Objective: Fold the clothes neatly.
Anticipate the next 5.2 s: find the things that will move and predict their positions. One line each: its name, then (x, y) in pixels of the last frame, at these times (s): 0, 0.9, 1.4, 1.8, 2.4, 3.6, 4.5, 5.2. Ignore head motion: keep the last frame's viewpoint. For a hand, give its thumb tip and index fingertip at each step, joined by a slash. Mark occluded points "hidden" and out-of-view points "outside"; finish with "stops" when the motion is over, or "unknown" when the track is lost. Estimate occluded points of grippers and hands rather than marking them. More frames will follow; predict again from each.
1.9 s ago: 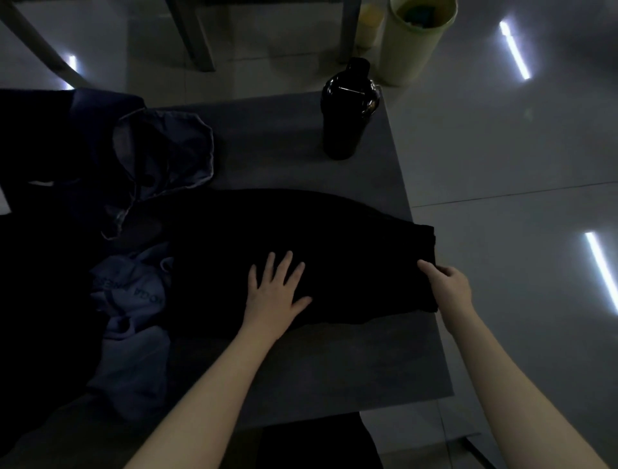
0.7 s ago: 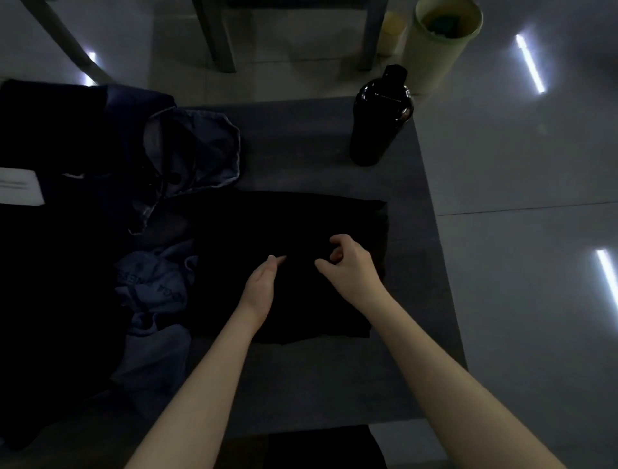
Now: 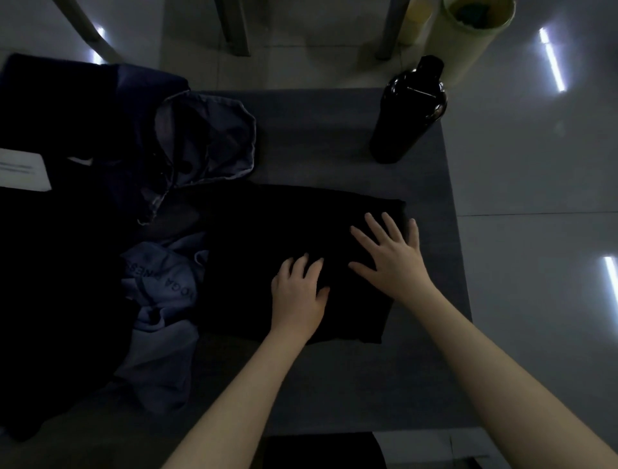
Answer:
plain black trousers: (301, 261) (360, 251) (362, 246) (356, 253) (361, 288) (371, 287) (365, 284) (354, 285)
left hand: (326, 283)/(319, 252) (332, 352)/(340, 300) (322, 315)/(331, 298) (319, 300)/(328, 289) (308, 263)/(299, 238) (333, 247)/(327, 221) (362, 270)/(351, 240) (323, 275)/(304, 245)
right hand: (350, 259)/(353, 221) (396, 349)/(414, 298) (430, 334)/(414, 301) (427, 328)/(425, 306) (421, 258)/(424, 254) (418, 278)/(441, 254) (383, 293)/(402, 265) (372, 294)/(386, 265)

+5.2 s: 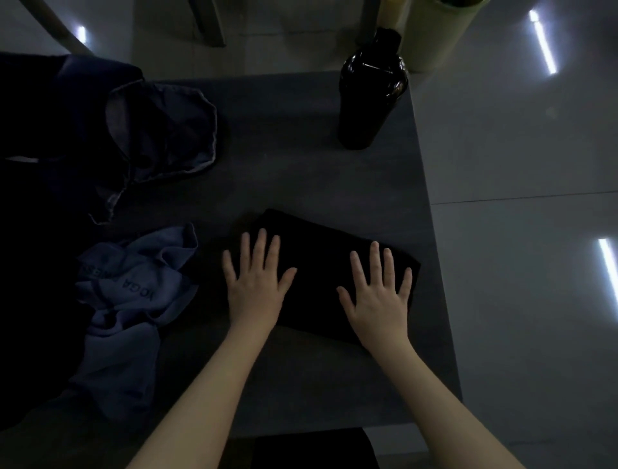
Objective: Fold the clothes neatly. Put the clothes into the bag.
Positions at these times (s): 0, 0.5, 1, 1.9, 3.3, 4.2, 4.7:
plain black trousers: (323, 278) (318, 276) (324, 274) (355, 283) (355, 312) (34, 288) outside
navy duffel bag with white labels: (66, 128) (66, 128) (66, 128) (66, 128) (66, 128) (66, 128) (71, 141)
left hand: (290, 269)/(271, 238) (280, 270)/(251, 233) (281, 252)/(277, 248) (367, 281)/(364, 256) (353, 332)/(341, 274) outside outside
right hand: (342, 286)/(358, 256) (339, 282)/(357, 254) (353, 300)/(365, 272) (396, 266)/(378, 262) (356, 297)/(361, 283) (43, 276)/(23, 242) outside

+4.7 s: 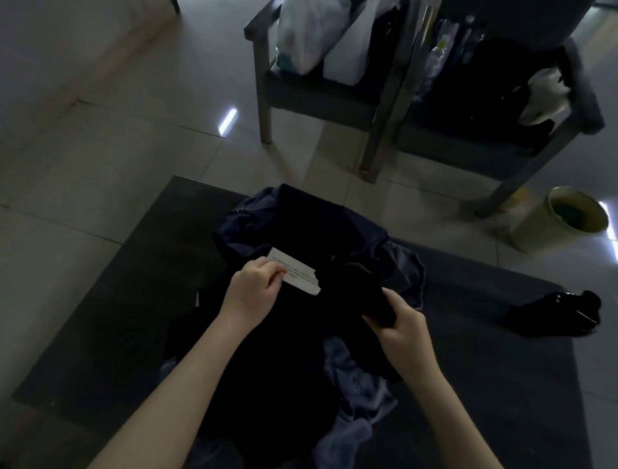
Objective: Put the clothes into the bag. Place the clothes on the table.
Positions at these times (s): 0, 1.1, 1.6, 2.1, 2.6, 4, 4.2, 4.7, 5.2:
plain black trousers: (357, 308) (302, 295) (303, 295) (305, 298) (303, 282) (302, 229) (307, 231) hidden hidden
navy duffel bag with white labels: (309, 247) (319, 257) (319, 259) (314, 257) (320, 251) (317, 233) (319, 233) (308, 245) (303, 255)
black T-shirt with white-striped sleeves: (270, 387) (270, 387) (270, 387) (270, 387) (270, 387) (270, 387) (270, 387) (270, 387) (252, 382)
left hand: (279, 271)/(283, 269) (283, 249)/(290, 240) (279, 259)/(292, 240) (284, 249)/(285, 245) (301, 210)/(299, 211) (297, 180)/(292, 181) (298, 181)/(292, 182) (283, 220)/(291, 212) (235, 289)/(244, 289)
right hand: (362, 315)/(365, 292) (306, 312)/(303, 294) (309, 308)/(306, 297) (311, 314)/(308, 298) (313, 297)/(309, 287) (296, 248)/(293, 240) (295, 247)/(300, 239) (270, 295)/(274, 300) (255, 351)/(269, 336)

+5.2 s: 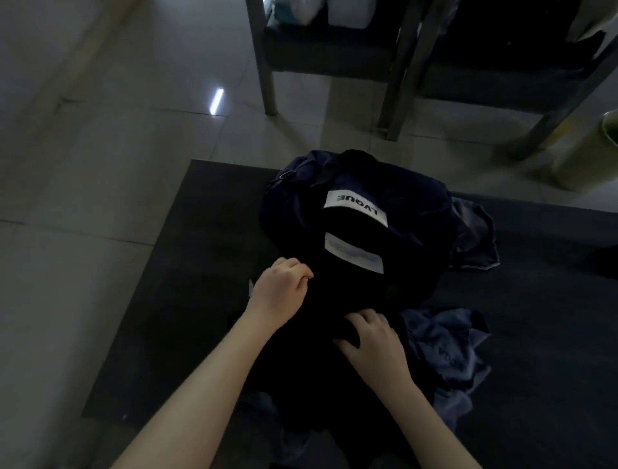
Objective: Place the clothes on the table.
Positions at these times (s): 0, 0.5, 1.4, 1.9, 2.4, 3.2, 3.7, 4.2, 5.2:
black T-shirt with white-striped sleeves: (323, 367) (344, 379) (473, 381) (485, 384) (479, 391) (532, 387) (603, 411) (600, 405) (609, 405)
left hand: (304, 273)/(312, 271) (336, 356)/(325, 330) (471, 368)/(464, 322) (504, 363)/(496, 355) (564, 386)/(562, 344) (598, 352)/(606, 374) outside outside outside
right hand: (336, 337)/(346, 319) (393, 350)/(384, 342) outside outside (587, 369)/(583, 361) outside outside outside outside

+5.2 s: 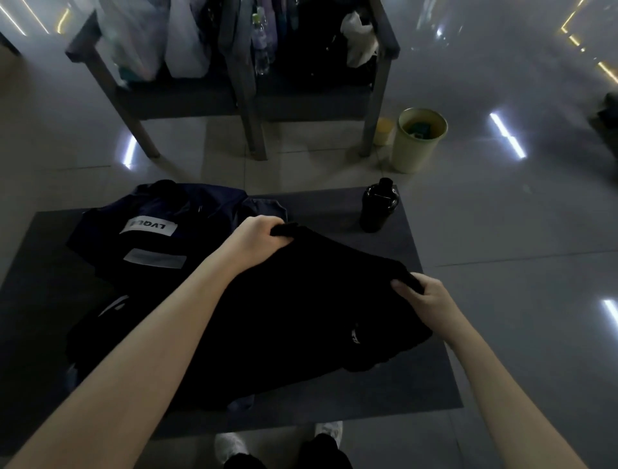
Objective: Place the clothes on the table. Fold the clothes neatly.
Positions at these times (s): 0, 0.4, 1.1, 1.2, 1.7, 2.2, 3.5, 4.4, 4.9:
black T-shirt with white-striped sleeves: (299, 314) (282, 339) (332, 418) (326, 420) (322, 376) (326, 326) (345, 313) (345, 319) (344, 321)
left hand: (289, 237)/(287, 241) (283, 289)/(270, 277) (295, 376)/(292, 394) (304, 375)/(304, 393) (275, 303)/(274, 294) (280, 255)/(277, 250) (318, 272)/(311, 251) (313, 331)/(304, 313) (294, 359)/(278, 351)
right hand: (389, 284)/(403, 297) (416, 306)/(414, 307) (468, 400)/(470, 411) (474, 394)/(480, 409) (443, 333)/(432, 328) (420, 265)/(415, 254) (374, 281)/(384, 262) (380, 331)/(391, 312) (414, 363)/(438, 356)

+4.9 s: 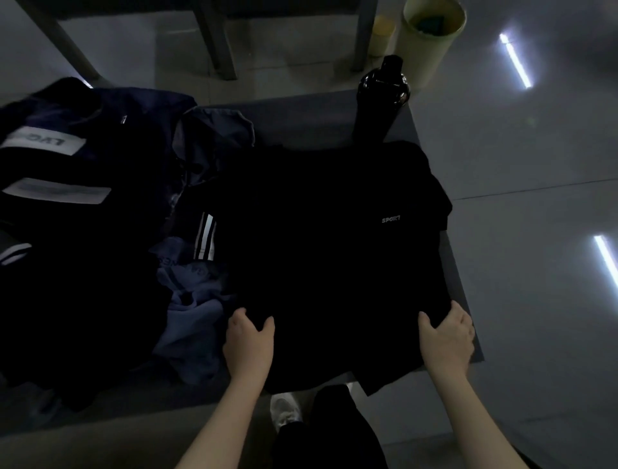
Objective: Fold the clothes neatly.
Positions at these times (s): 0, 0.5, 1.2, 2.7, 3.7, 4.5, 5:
black T-shirt with white-striped sleeves: (333, 266) (331, 270) (327, 256) (327, 244) (329, 256) (316, 248) (322, 240)
left hand: (268, 316)/(248, 306) (301, 294)/(298, 255) (372, 209)/(375, 185) (368, 172)/(360, 172) (367, 194)/(367, 181) (242, 176)/(230, 167) (224, 196)/(210, 185)
right hand: (424, 313)/(454, 303) (435, 302)/(437, 284) (438, 211)/(433, 219) (404, 227)/(408, 229) (451, 212)/(450, 210) (314, 192)/(316, 164) (289, 185)/(296, 168)

